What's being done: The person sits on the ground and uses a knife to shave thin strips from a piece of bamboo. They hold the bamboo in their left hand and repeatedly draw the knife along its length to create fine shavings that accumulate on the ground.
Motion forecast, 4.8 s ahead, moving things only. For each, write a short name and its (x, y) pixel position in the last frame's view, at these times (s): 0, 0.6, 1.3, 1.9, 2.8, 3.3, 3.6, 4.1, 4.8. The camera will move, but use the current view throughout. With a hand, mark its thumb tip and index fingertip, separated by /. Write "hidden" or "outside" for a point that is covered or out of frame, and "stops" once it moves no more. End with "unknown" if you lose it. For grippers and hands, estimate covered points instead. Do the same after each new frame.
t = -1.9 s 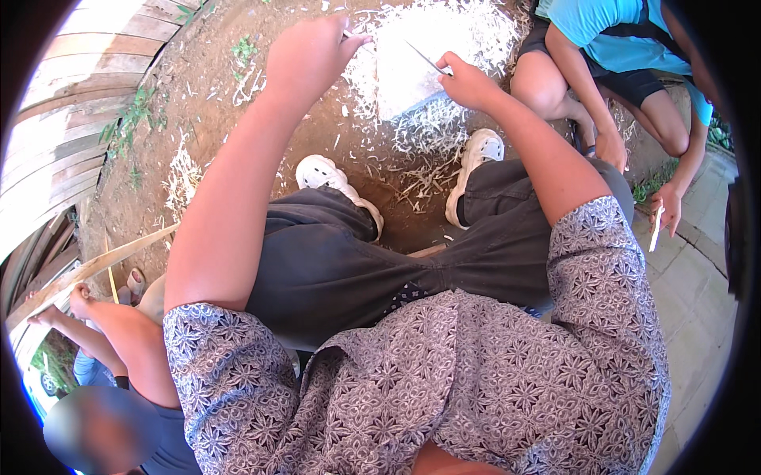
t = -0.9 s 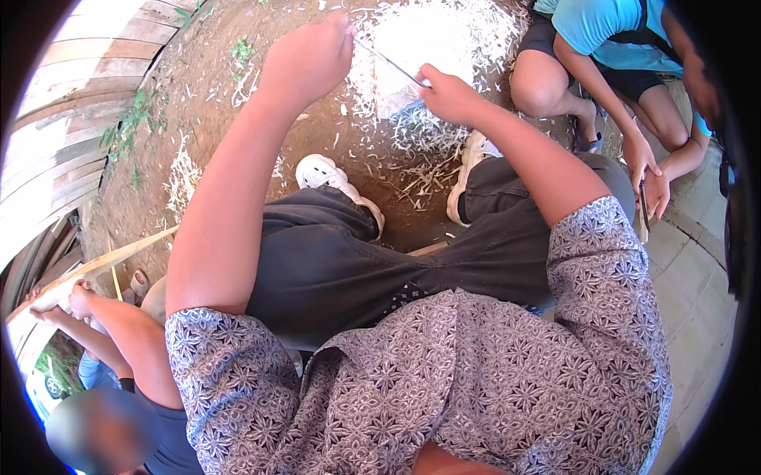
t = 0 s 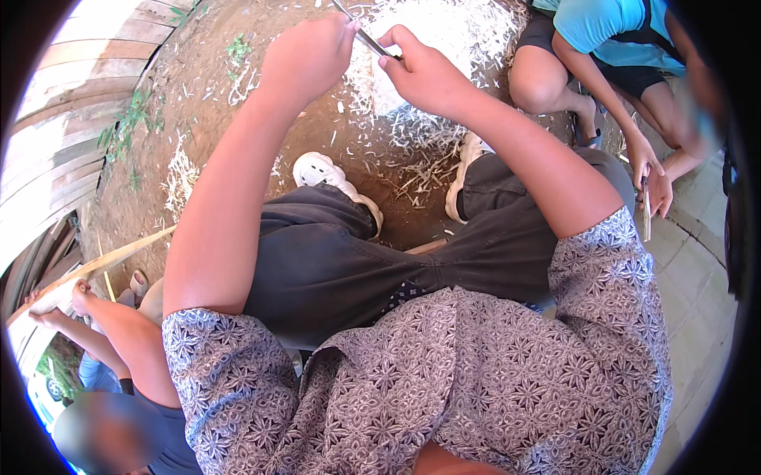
curved knife: (376, 45) (368, 39) (373, 42) (373, 43) (438, 85) (381, 44) (350, 23) outside (374, 27)
thin bamboo strip: (366, 42) (362, 40) (360, 38) (361, 41) (353, 35) (348, 47) (288, 32) (234, 1) outside
left hand: (354, 25)/(338, 34) (349, 37)/(334, 40) (348, 37)/(334, 39) (348, 36)/(333, 39) (335, 29)/(326, 37) (325, 43)/(324, 43) (269, 2)/outside outside outside
right hand: (382, 61)/(384, 49) (376, 54)/(376, 41) (380, 56)/(383, 45) (382, 58)/(383, 46) (439, 93)/(440, 82) (376, 65)/(377, 54) (330, 60)/(341, 57) (345, 10)/(344, 6) (344, 69)/(358, 67)

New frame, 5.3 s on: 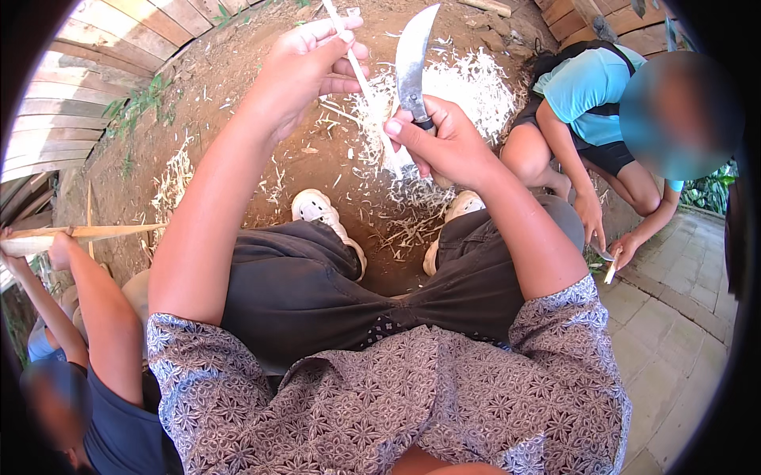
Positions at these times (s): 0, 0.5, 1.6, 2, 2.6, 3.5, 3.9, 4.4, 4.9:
curved knife: (414, 100) (405, 103) (448, 80) (446, 77) (450, 74) (444, 85) (433, 87) (440, 101) (441, 100)
thin bamboo strip: (360, 74) (343, 87) (384, 77) (405, 89) (366, 79) (421, 82) (422, 90) (434, 97) (438, 94)
left hand: (352, 35)/(364, 24) (346, 51)/(354, 47) (387, 69)/(396, 33) (395, 96)/(413, 64) (368, 77)/(378, 63) (415, 69)/(418, 51) (423, 85)/(424, 78) (423, 82)/(417, 75) (434, 81)/(429, 76)
right hand: (385, 126)/(391, 135) (382, 132)/(379, 128) (409, 97)/(411, 91) (411, 91)/(414, 92) (421, 85)/(418, 76) (423, 98)/(424, 91) (418, 102)/(419, 94) (437, 117)/(440, 92) (438, 113)/(442, 93)

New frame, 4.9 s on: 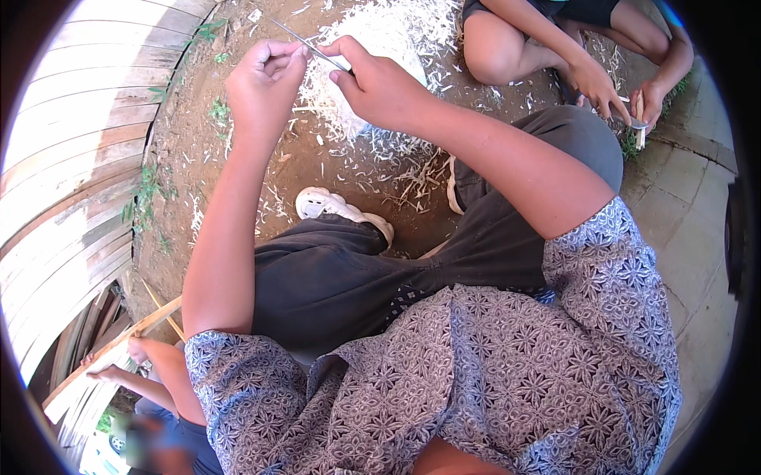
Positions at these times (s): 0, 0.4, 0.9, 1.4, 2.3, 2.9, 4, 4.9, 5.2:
curved knife: (328, 59) (365, 61) (363, 77) (331, 65) (337, 70) (317, 65) (349, 68) (331, 63) (340, 76)
thin bamboo strip: (321, 57) (330, 58) (327, 61) (316, 60) (311, 61) (303, 63) (306, 67) (311, 68) (313, 68)
left hand: (305, 50)/(301, 48) (302, 48)/(295, 47) (290, 48)/(287, 46) (293, 53)/(290, 51) (285, 54)/(282, 52) (277, 63)/(277, 62) (276, 67)/(274, 62) (287, 67)/(277, 65) (291, 66)/(282, 64)
right hand: (333, 74)/(327, 52) (367, 76)/(362, 57) (374, 93)/(369, 76) (336, 80)/(331, 61) (344, 86)/(336, 65) (320, 80)/(318, 64) (353, 82)/(350, 66) (334, 80)/(333, 64) (347, 91)/(346, 75)

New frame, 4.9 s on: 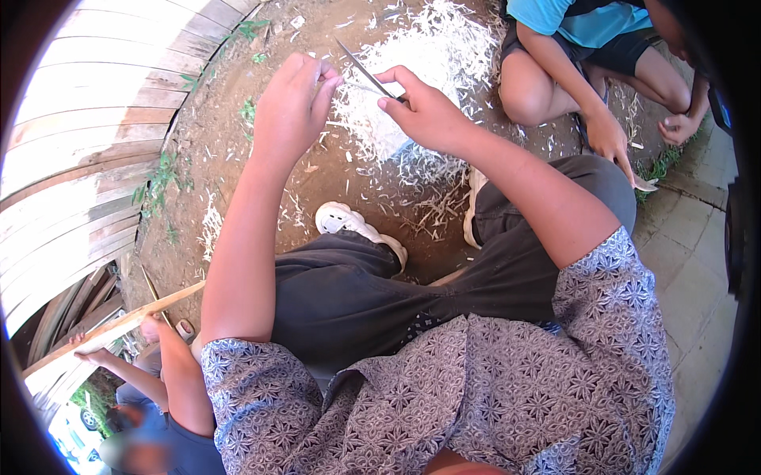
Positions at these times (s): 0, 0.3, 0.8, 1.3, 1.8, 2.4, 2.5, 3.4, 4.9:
curved knife: (379, 85) (383, 99) (385, 82) (337, 107) (352, 144) (356, 123) (363, 123) (368, 110) (348, 99)
thin bamboo strip: (359, 87) (361, 87) (319, 71) (303, 105) (336, 146) (327, 170) stops
thin bamboo strip: (328, 123) (328, 123) (328, 123) (328, 123) (328, 123) (328, 123) (331, 122) (311, 110) (331, 103)
left hand: (338, 83)/(329, 78) (343, 82)/(334, 79) (295, 62)/(289, 67) (277, 95)/(276, 90) (213, 114)/(218, 124) (221, 128)/(224, 135) (221, 126)/(224, 134) (265, 96)/(269, 102) (313, 96)/(309, 92)
right hand: (381, 103)/(380, 86) (388, 116)/(388, 99) (379, 97)/(388, 91) (340, 133)/(354, 136) (361, 158)/(370, 159) (360, 136)/(370, 126) (366, 136)/(375, 127) (365, 127)/(375, 134) (355, 114)/(358, 100)

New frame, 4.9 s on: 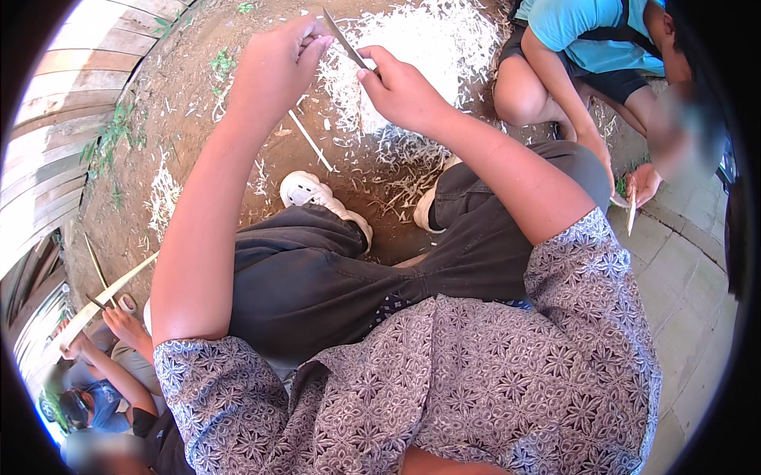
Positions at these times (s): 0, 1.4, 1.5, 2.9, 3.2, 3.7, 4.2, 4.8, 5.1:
curved knife: (356, 57) (378, 57) (373, 57) (367, 57) (395, 69) (393, 69) (394, 66) (371, 59) (405, 77)
thin bamboo strip: (341, 55) (357, 65) (354, 64) (347, 62) (349, 85) (357, 85) stops
right hand: (361, 74)/(364, 62) (387, 78)/(394, 71) (381, 77)/(387, 70) (372, 72)/(378, 64) (396, 81)/(403, 74) (398, 83)/(403, 75) (397, 82)/(402, 73) (384, 73)/(390, 63) (403, 88)/(407, 80)

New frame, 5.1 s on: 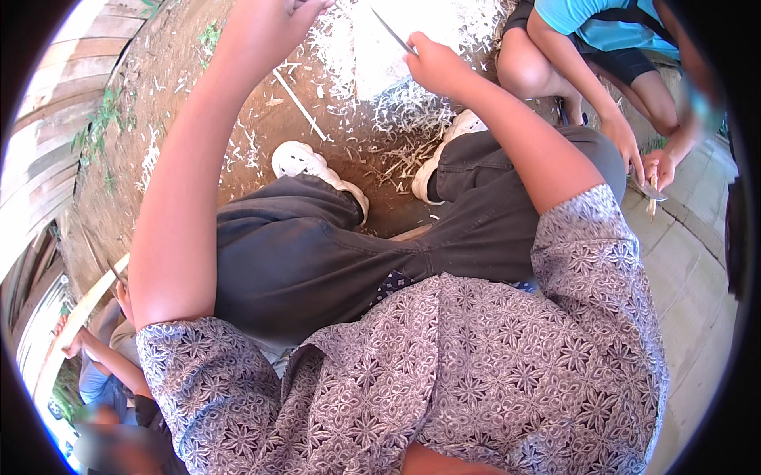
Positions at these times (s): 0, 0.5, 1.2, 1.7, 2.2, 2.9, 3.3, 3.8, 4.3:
curved knife: (402, 43) (384, 30) (366, 24) (401, 38) (386, 45) (379, 39) (363, 21) (379, 28) (350, 30)
thin bamboo strip: (354, 50) (349, 51) (358, 49) (359, 47) (357, 42) (356, 40) (353, 28) (344, 15) (325, 24)
left hand: (317, 1)/(309, 1) (319, 2)/(311, 2) (319, 6)/(312, 6) (317, 1)/(308, 2) (313, 1)/(308, 3) (318, 5)/(309, 7) (316, 3)/(306, 6) (315, 11)/(314, 9) (297, 28)/(299, 23)
right hand: (400, 54)/(404, 45) (391, 46)/(396, 37) (372, 34)/(379, 25) (397, 48)/(403, 41) (392, 61)/(396, 50) (388, 57)/(393, 47) (369, 39)/(374, 28) (382, 46)/(388, 39) (362, 50)/(359, 37)

